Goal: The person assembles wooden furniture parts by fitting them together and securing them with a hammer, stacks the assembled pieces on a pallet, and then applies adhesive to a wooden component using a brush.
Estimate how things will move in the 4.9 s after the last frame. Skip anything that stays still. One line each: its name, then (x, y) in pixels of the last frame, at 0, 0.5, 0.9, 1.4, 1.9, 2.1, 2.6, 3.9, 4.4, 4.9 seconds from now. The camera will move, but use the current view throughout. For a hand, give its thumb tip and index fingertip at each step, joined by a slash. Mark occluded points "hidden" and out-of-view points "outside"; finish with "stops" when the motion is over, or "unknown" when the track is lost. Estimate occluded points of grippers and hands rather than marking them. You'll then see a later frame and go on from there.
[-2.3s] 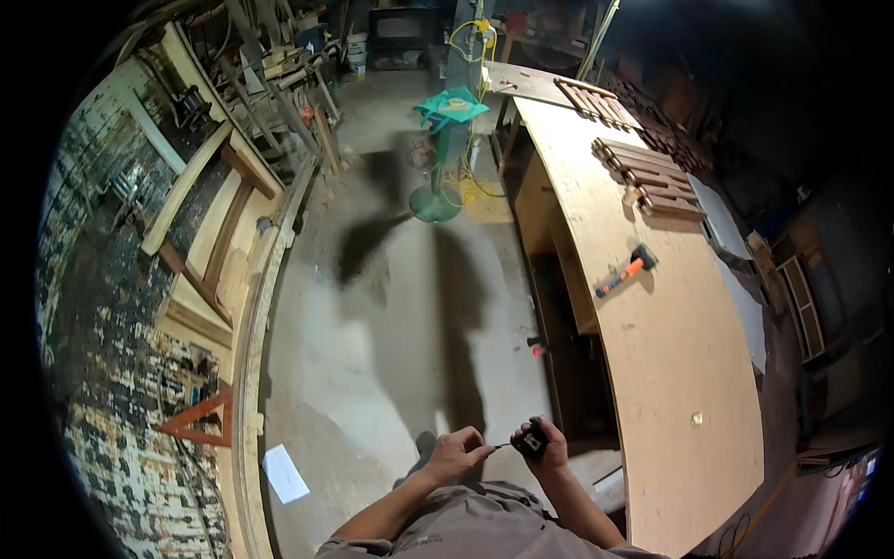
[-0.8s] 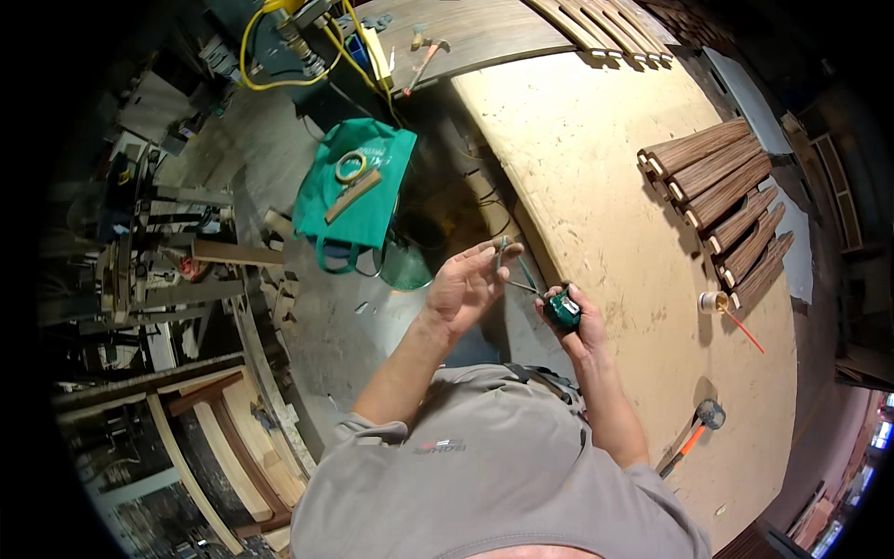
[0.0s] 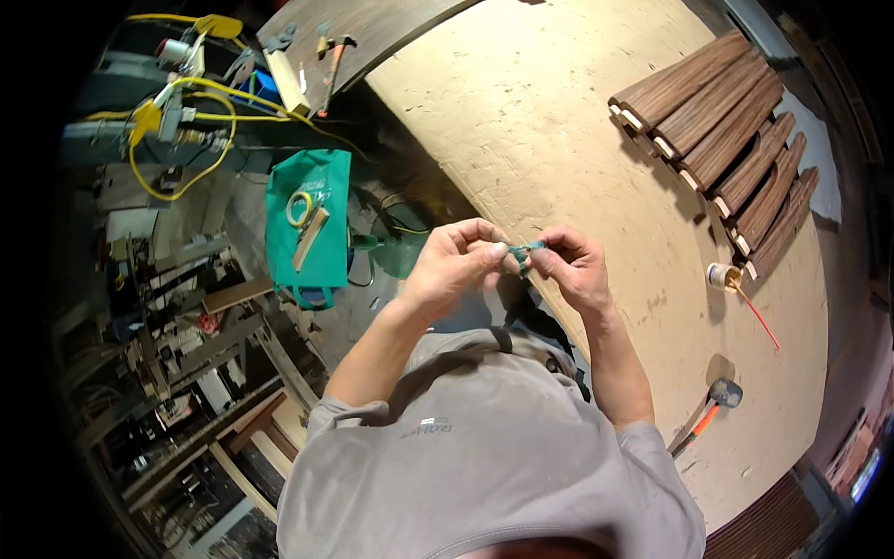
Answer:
green tape measure: (520, 260) (494, 171) (477, 159) (448, 147) (348, 74) (314, 62) (311, 53) stops
left hand: (504, 245)/(507, 240) (492, 176)/(501, 181) (474, 164)/(481, 169) (456, 142)/(457, 142) (346, 53)/(349, 58) (289, 49)/(291, 52) (315, 74)/(313, 67) (496, 2)/outside outside outside
right hand: (534, 254)/(530, 247) (521, 197)/(525, 195) (503, 167)/(507, 178) (492, 143)/(491, 166) (501, 140)/(498, 141) (517, 183)/(517, 184) (540, 253)/(543, 256) (613, 296)/(615, 305) (596, 313)/(594, 319) (593, 289)/(595, 309)

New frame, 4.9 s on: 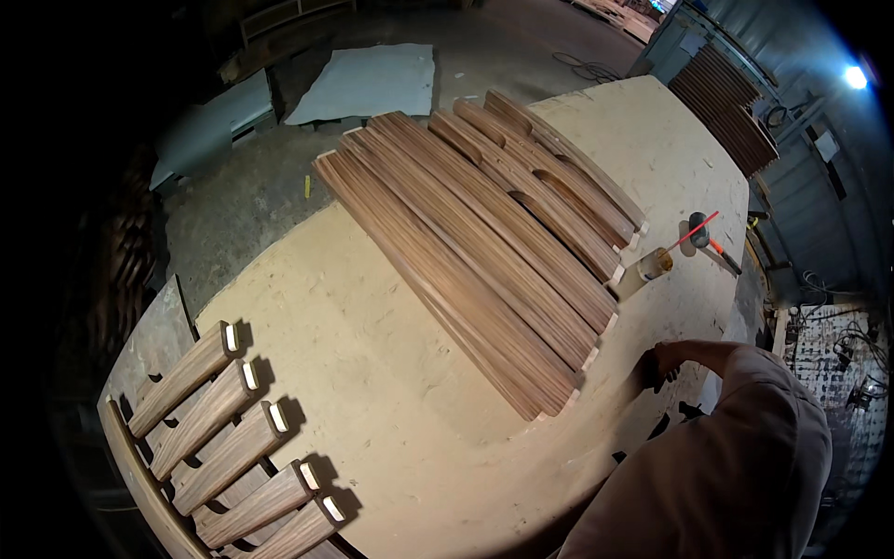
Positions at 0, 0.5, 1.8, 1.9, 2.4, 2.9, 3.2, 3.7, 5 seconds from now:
wooden rail with mortise: (143, 482) (139, 471) (650, 395) (653, 393) (652, 385) (645, 386) (638, 386) (639, 357) (641, 353)
wooden rail with mortise: (566, 161) (566, 161) (560, 163) (554, 167) (720, 183) (652, 370) (655, 377) (661, 344) (660, 339)
left hand: (213, 549)/(210, 557) outside (641, 422)/(634, 411) (643, 422)/(635, 412) (647, 411)/(643, 405) (655, 408)/(649, 403) (649, 408)/(634, 387) (655, 372)/(643, 354) (651, 375)/(639, 353)
right hand: (659, 391)/(666, 383) (649, 384)/(657, 383) (581, 191)/(577, 165) (575, 190)/(571, 169) (735, 209)/(712, 188) (688, 344)/(662, 339) (685, 358)/(665, 342) (679, 286)/(669, 263) (677, 228)/(674, 237)

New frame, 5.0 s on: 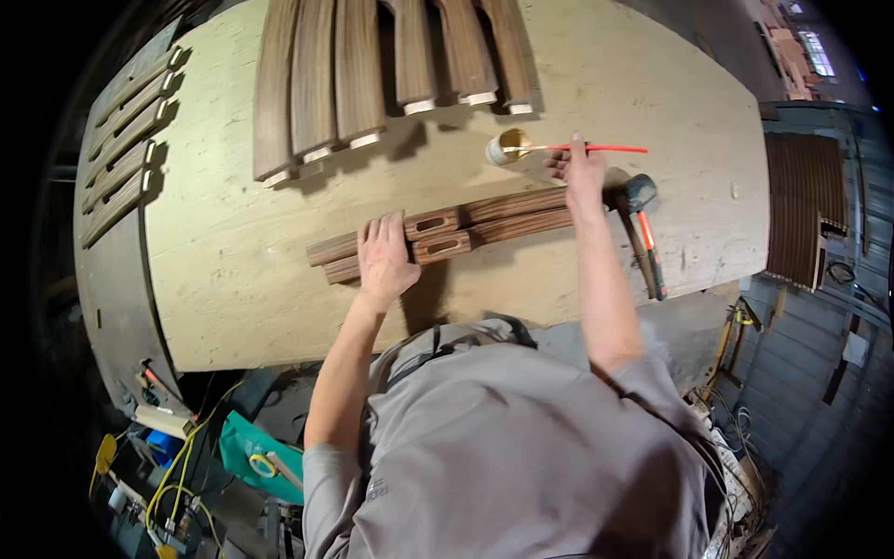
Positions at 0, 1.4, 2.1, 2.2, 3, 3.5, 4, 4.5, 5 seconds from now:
red-handled glue brush: (584, 147) (499, 220) (437, 230) (432, 233) (568, 153) (571, 187) (505, 245) (456, 276) (443, 273)
left hand: (409, 252)/(400, 210) (428, 252)/(406, 202) (431, 249)/(409, 202) (431, 249)/(408, 201) (418, 259)/(405, 206) (423, 251)/(405, 204) (422, 255)/(406, 203) (428, 247)/(406, 203) (431, 248)/(408, 202)
right hand: (574, 134)/(565, 144) (502, 195)/(504, 202) (445, 218)/(452, 215) (446, 217)/(453, 214) (550, 147)/(548, 149) (585, 171)/(575, 177) (512, 220)/(512, 226) (466, 250)/(468, 245) (452, 251)/(453, 246)

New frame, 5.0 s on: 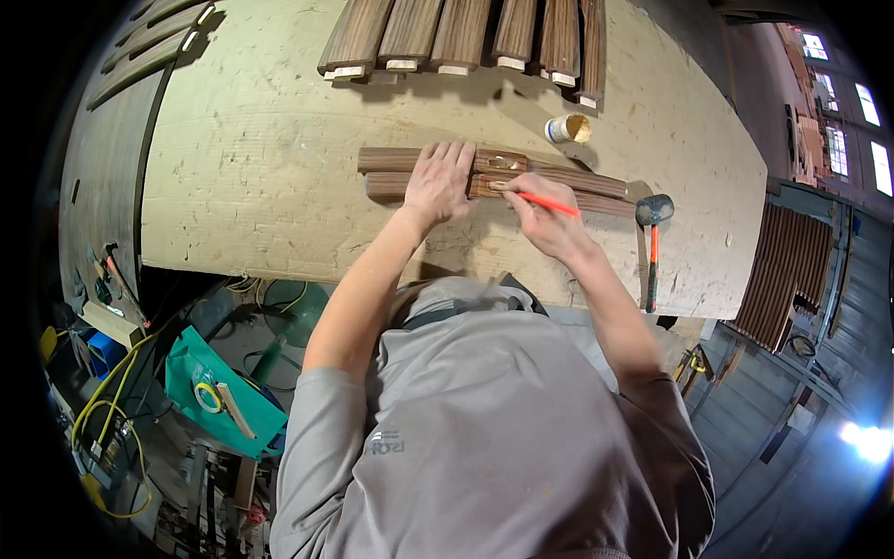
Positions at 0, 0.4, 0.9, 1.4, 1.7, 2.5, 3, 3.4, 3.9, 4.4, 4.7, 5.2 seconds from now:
wooden rail with mortise: (497, 162) (499, 166) (494, 168) (493, 146) (494, 136) stops
red-handled glue brush: (538, 200) (544, 188) (637, 143) (625, 140) (637, 143) (626, 164) (498, 174) (494, 163) (537, 175) (454, 174) (464, 175) (538, 188)
wide curved wooden slat with tenons: (355, 32) (355, 32) (355, 32) (355, 32) (355, 32) outside (359, 51) (354, 58) (324, 64) (311, 73) (315, 72) (248, 132)
left hand: (475, 195)/(470, 142) (474, 195)/(470, 144) (459, 187)/(465, 149) (435, 181)/(441, 131) (365, 75)/(329, 42) (347, 66)/(323, 60) (384, 99)/(387, 110) (383, 102)/(386, 110) (332, 92)/(379, 91) (302, 87)/(367, 77) (301, 90)/(368, 78) (273, 232)/(258, 216)
right hand: (516, 196)/(519, 192) (546, 178)/(550, 179) (624, 132)/(618, 139) (610, 129)/(609, 135) (627, 131)/(621, 139) (633, 156)/(624, 158) (465, 163)/(473, 168) (460, 149)/(468, 161) (536, 155)/(532, 174) (440, 157)/(447, 178) (462, 155)/(467, 181) (530, 169)/(533, 191)

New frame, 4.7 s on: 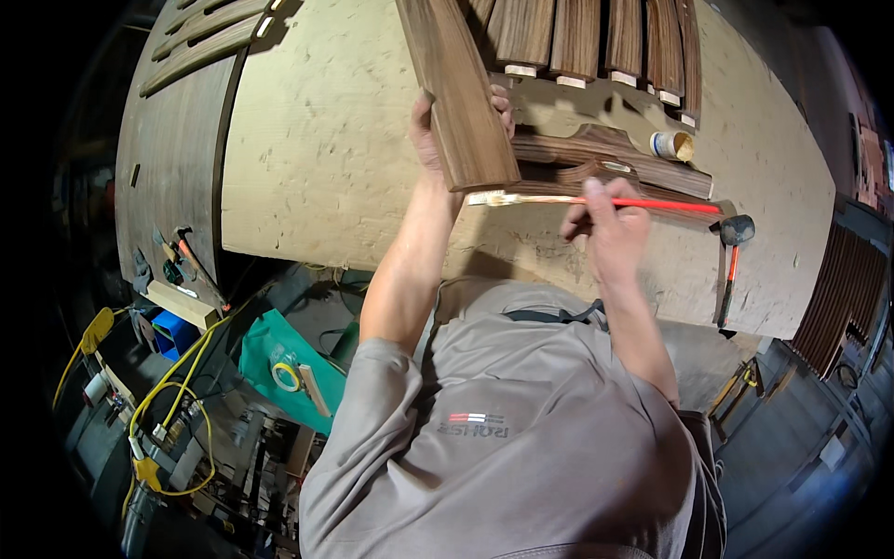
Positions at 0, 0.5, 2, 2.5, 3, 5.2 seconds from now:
red-handled glue brush: (594, 201) (652, 216) (534, 129) (560, 150) (556, 100) (739, 132)
wide curved wooden slat with tenons: (455, 84) (361, 132) (363, 205) (364, 209) (343, 183) (722, 171)
left hand: (420, 92)/(489, 84) (381, 230)/(360, 211) (439, 170)/(378, 117) (438, 176)/(384, 119) (377, 175)/(409, 139) unknown
right hand: (595, 182)/(595, 206) (649, 198)/(648, 219) (500, 111)/(502, 104) (528, 132)/(526, 122) (541, 89)/(536, 85) (647, 255)/(664, 49)

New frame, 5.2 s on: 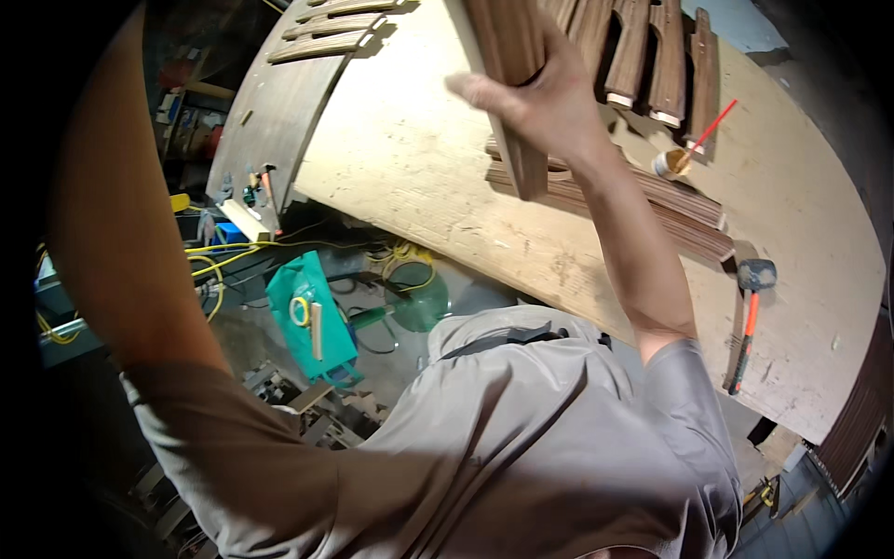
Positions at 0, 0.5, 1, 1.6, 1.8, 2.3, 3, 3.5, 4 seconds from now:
wide curved wooden slat with tenons: (510, 56) (683, 109) (720, 118) (808, 168) (835, 191) (859, 154) (824, 178) (790, 183) (745, 153)
right hand: (453, 113)/(502, 18) (717, 49)/(720, 38) unknown

